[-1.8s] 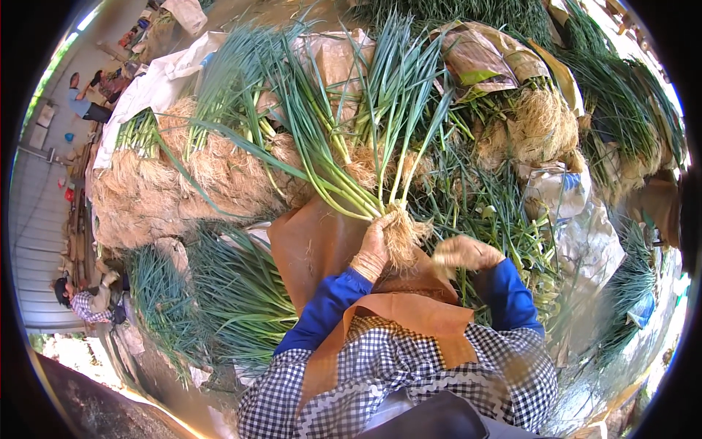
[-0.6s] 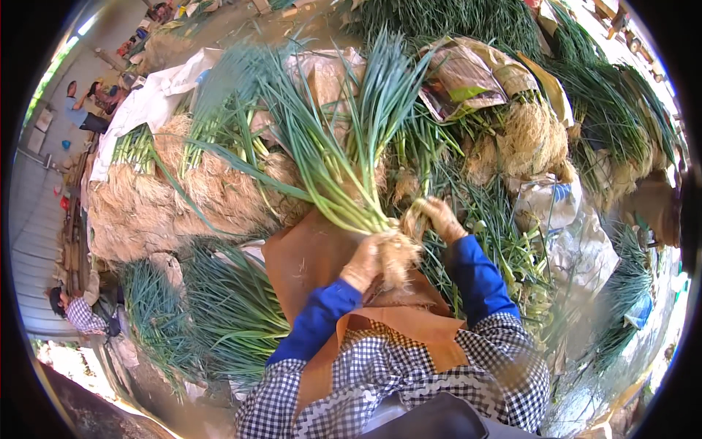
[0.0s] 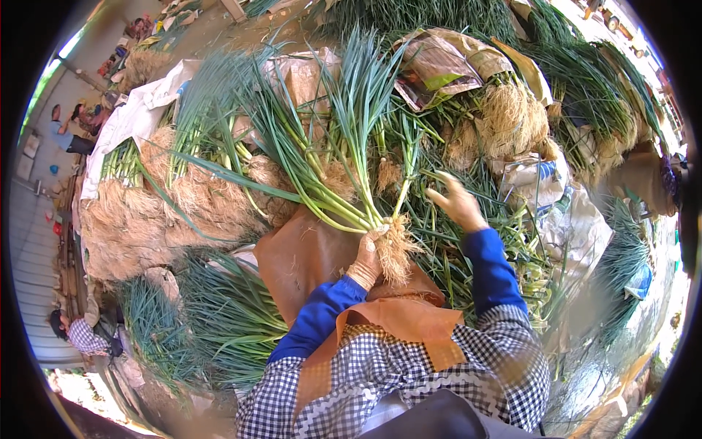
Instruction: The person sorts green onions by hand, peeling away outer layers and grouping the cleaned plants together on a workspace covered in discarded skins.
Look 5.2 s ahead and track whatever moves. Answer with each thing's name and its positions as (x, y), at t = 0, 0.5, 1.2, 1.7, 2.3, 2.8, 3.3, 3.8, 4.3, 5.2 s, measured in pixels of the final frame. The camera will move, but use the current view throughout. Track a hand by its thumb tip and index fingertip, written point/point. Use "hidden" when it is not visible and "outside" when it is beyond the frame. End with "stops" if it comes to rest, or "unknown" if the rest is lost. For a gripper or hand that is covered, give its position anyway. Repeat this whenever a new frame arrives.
bunch of green onions: (351, 184) (347, 186) (345, 184) (351, 190) (355, 195) (357, 192) (347, 195) (350, 195) (352, 194) (305, 183)
left hand: (387, 228)/(392, 220) (378, 227)/(385, 220) (373, 222)/(383, 216) (384, 228)/(389, 225) (400, 238)/(402, 231) (395, 231)/(400, 223) (390, 232)/(395, 225) (393, 234)/(394, 223) (391, 232)/(394, 223) (303, 234)/(319, 215)
right hand: (439, 192)/(447, 175) (436, 267)/(444, 273) (439, 265)/(437, 265) (400, 236)/(408, 236) (396, 241)/(403, 235) (441, 234)/(441, 234) (396, 219)/(391, 213) (404, 217)/(406, 212) (445, 274)/(447, 280) (382, 265)/(380, 280)

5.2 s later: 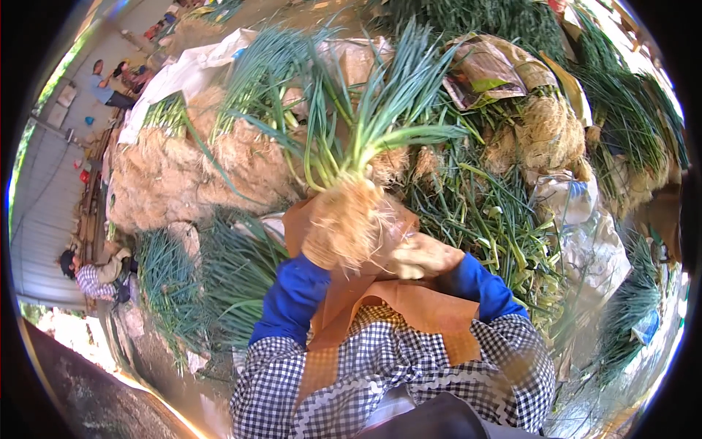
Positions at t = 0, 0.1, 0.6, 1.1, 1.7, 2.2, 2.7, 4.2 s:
bunch of green onions: (349, 154) (325, 138) (275, 149) (87, 285) (280, 330) (280, 322) (280, 322) (285, 330)
pile of cleaned green onions: (241, 277) (241, 277) (241, 277) (241, 277) (241, 277) (241, 277) (241, 277) (221, 323)
white woven sack: (271, 225) (271, 225) (271, 225) (271, 225) (271, 225) (271, 225) (271, 225) (280, 314)
left hand: (341, 196)/(360, 182) (291, 183)/(312, 165) (212, 196)/(254, 179) (92, 311)/(95, 305) (315, 317)/(320, 313) (292, 334)/(279, 341) (307, 339)/(290, 339) (290, 373)/(293, 370)
right hand: (411, 242)/(406, 258) (452, 236)/(449, 259) (322, 136)/(318, 157) (475, 146)/(475, 155) (517, 139)/(516, 145) (368, 115)/(368, 101) (306, 222)/(308, 220) (283, 200)/(288, 193)

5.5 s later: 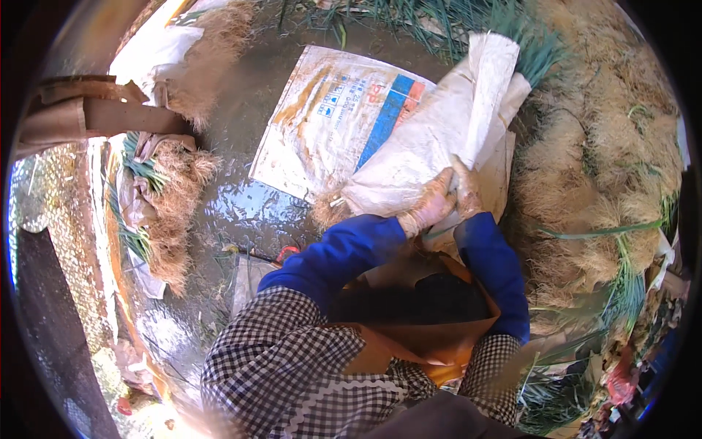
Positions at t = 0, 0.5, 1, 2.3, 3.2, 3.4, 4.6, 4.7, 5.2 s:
pile of cleaned green onions: (433, 137) (443, 156) (448, 158) (495, 284) stops
white woven sack: (433, 143) (446, 151) (440, 153) (432, 286) stops
bunch of green onions: hidden hidden hidden (464, 368) (469, 366) (471, 351) (471, 355) (471, 355) (525, 380)
left hand: (454, 192)/(455, 167) (377, 207)/(372, 176) (344, 176)/(332, 161) (432, 360)/(436, 352) (441, 345)/(441, 344) (452, 332)/(449, 336) (442, 342)/(441, 343) (440, 345)/(439, 346) (501, 374)/(504, 374)
right hand: (454, 155)/(451, 156) (467, 152)/(458, 157) (436, 146)/(433, 147) (461, 366)/(456, 361) (442, 358)/(442, 355) (415, 353)/(416, 348) (448, 353)/(445, 347) (442, 356)/(440, 351) (490, 343)/(483, 346)

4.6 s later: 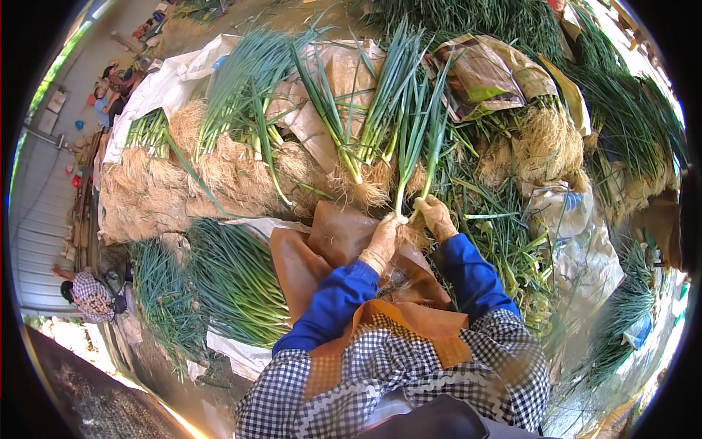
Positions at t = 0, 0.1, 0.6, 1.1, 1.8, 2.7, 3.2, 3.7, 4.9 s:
bunch of green onions: (408, 165) (407, 166) (334, 117) (356, 189) (362, 189) (366, 187) (365, 185) (364, 190) (325, 193)
left hand: (401, 220)/(405, 218) (406, 220)/(409, 219) (337, 174)/(345, 158) (413, 233)/(421, 235) (415, 231)/(415, 221) (417, 231)/(415, 230) (415, 229)/(420, 226) (413, 235)/(416, 234) (387, 218)/(393, 215)
right hand: (417, 200)/(415, 203) (430, 199)/(427, 203) (397, 136)/(410, 137) (417, 197)/(409, 202) (477, 259)/(490, 259) (436, 209)/(444, 222) (428, 205)/(426, 203) (432, 203)/(412, 209) (417, 193)/(410, 194)

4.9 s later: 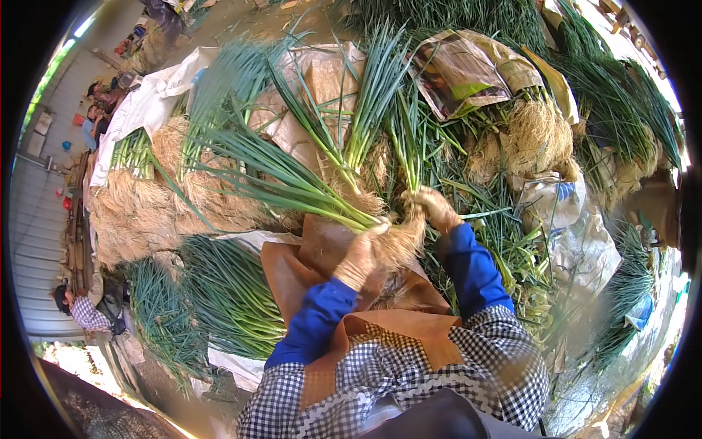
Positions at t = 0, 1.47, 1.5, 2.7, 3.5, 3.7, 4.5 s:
bunch of green onions: (318, 200) (376, 198) (371, 197) (362, 201) (358, 198) (350, 202) (341, 211)
left hand: (382, 222)/(388, 220) (421, 243)/(422, 237) (420, 242)/(420, 236) (420, 245)/(423, 240) (405, 233)/(417, 229) (394, 241)/(406, 237) (379, 253)/(388, 246)
right hand: (412, 196)/(404, 197) (425, 213)/(443, 215) (410, 203)/(427, 206) (410, 217)/(417, 218) (417, 185)/(393, 203) (414, 206)/(406, 223) (405, 177)/(396, 185)

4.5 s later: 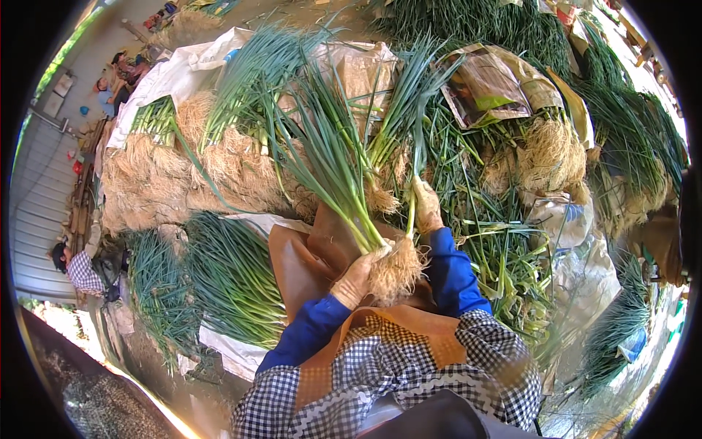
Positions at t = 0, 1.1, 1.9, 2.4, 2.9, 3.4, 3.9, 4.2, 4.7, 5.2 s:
bunch of green onions: (351, 203) (364, 198) (353, 194) (356, 195) (285, 179) (339, 203) (348, 201) (346, 198) (350, 195) (352, 197)
single green onion: hidden hidden hidden hidden (355, 150) (399, 175) (405, 184) (403, 170) stops
left hand: (385, 247)/(395, 242) (399, 236)/(405, 233) (383, 237)/(398, 238) (393, 236)/(403, 236) (283, 232)/(314, 189) (404, 239)/(407, 235) (410, 235)/(411, 228) (409, 232)/(402, 230) (409, 225)/(411, 220) (403, 229)/(402, 226)
right hand: (416, 177)/(407, 184) (409, 234)/(420, 241) (403, 205)/(393, 212) (408, 212)/(407, 219) (376, 184)/(389, 182) (411, 210)/(404, 208) (456, 220)/(465, 217) (392, 184)/(406, 186) (491, 248)/(501, 250) (405, 267)/(408, 267)

